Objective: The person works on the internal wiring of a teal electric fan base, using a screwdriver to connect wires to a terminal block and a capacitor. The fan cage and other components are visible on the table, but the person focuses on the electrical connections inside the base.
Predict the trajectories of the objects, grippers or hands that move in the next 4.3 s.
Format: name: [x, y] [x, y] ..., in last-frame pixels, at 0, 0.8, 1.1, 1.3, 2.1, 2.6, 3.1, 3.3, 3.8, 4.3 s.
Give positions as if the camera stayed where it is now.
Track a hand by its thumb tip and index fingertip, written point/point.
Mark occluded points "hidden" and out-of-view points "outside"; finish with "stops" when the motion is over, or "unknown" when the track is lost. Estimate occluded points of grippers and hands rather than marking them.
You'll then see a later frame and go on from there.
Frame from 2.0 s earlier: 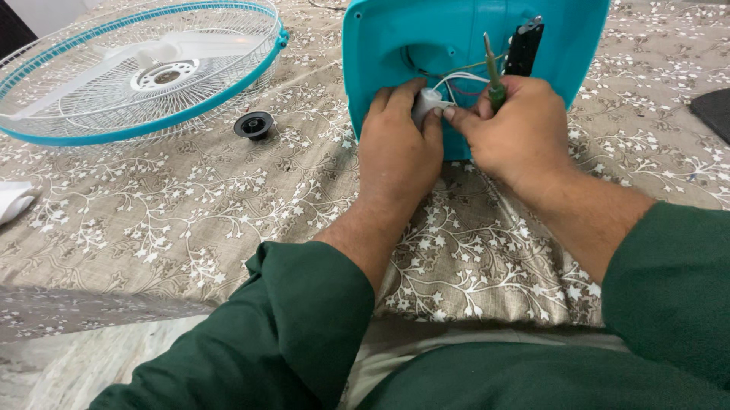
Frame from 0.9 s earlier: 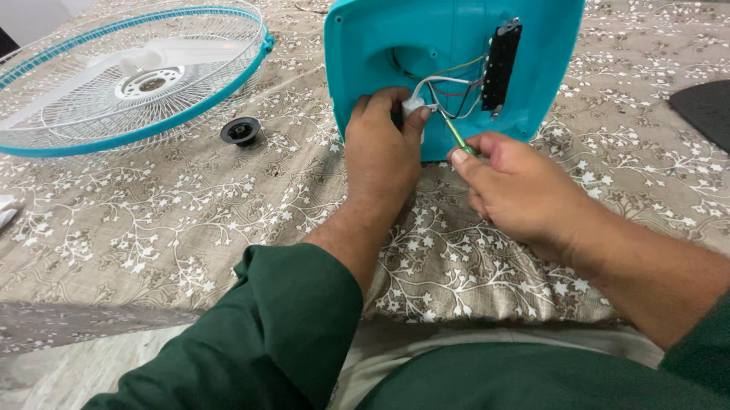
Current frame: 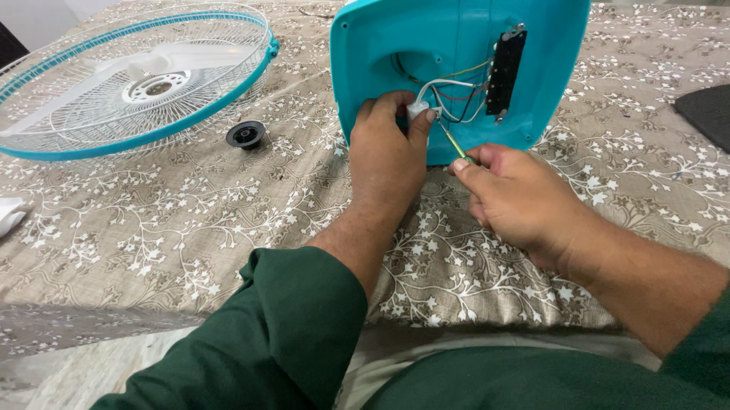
green screwdriver: [463, 155] [470, 167] [471, 161] [468, 164] [461, 163] [452, 166] [456, 164] [462, 163] [459, 157] [461, 157]
white cylindrical capacitor: [417, 115] [416, 115] [416, 114] [416, 114] [416, 114] [415, 113] [414, 111] [415, 111] [415, 113] [428, 127]
left hand: [431, 113]/[409, 98] [429, 112]/[409, 97] [428, 110]/[408, 97] [429, 110]/[409, 96] [426, 111]/[409, 97] [427, 111]/[410, 97] [425, 111]/[407, 94] [424, 112]/[406, 92] [420, 118]/[408, 91] [390, 105]/[318, 59]
right hand: [455, 163]/[447, 172] [464, 155]/[447, 168] [466, 143]/[451, 157] [460, 145]/[459, 158] [464, 142]/[442, 159] [456, 143]/[437, 161] [462, 139]/[443, 164] [454, 133]/[453, 156] stops

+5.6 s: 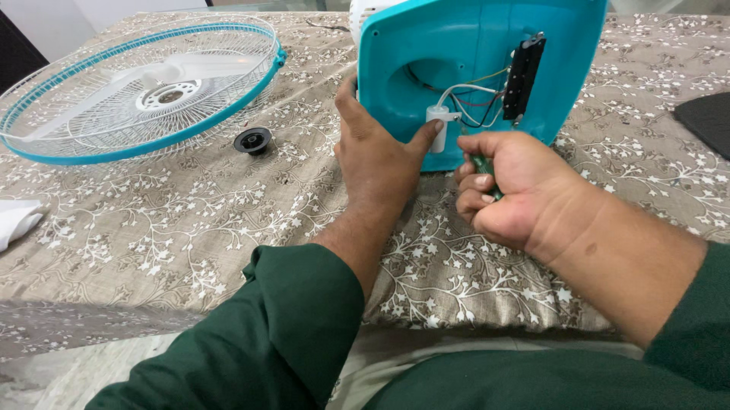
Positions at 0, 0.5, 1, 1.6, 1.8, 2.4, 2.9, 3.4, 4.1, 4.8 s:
green screwdriver: [480, 164] [481, 160] [476, 170] [482, 169] [482, 169] [484, 165] [477, 158] [483, 152] [498, 194] [351, 139]
left hand: [436, 125]/[355, 72] [438, 124]/[354, 71] [438, 127]/[353, 74] [437, 126]/[355, 75] [437, 126]/[355, 74] [434, 121]/[355, 83] [432, 130]/[357, 90] [434, 128]/[362, 84] [392, 68]/[318, 43] [340, 144]/[330, 151]
right hand: [467, 137]/[471, 155] [473, 133]/[466, 146] [464, 138]/[457, 159] [477, 148]/[469, 161] [478, 147]/[465, 159] [473, 138]/[468, 154] [469, 131]/[463, 149] [474, 126]/[470, 144] [489, 174]/[473, 180] [652, 161]/[682, 135]

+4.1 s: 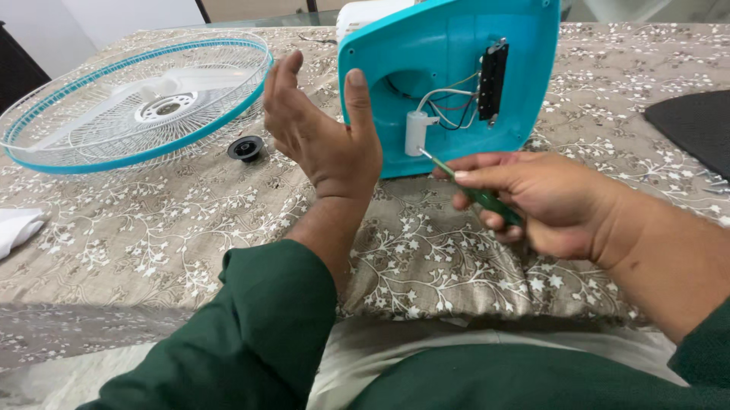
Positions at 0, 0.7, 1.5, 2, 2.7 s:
green screwdriver: [472, 191] [333, 144] [287, 187] [282, 192] [274, 201]
black vented base cover: [696, 128] [696, 128] [696, 128] outside [554, 226]
left hand: [370, 78]/[301, 58] [326, 150]/[317, 158] [287, 174]/[268, 168] [298, 161]/[279, 155] [420, 161]/[430, 145]
right hand: [467, 174]/[453, 180] [622, 158]/[650, 132] outside/[729, 134] outside [628, 123]/[593, 138]

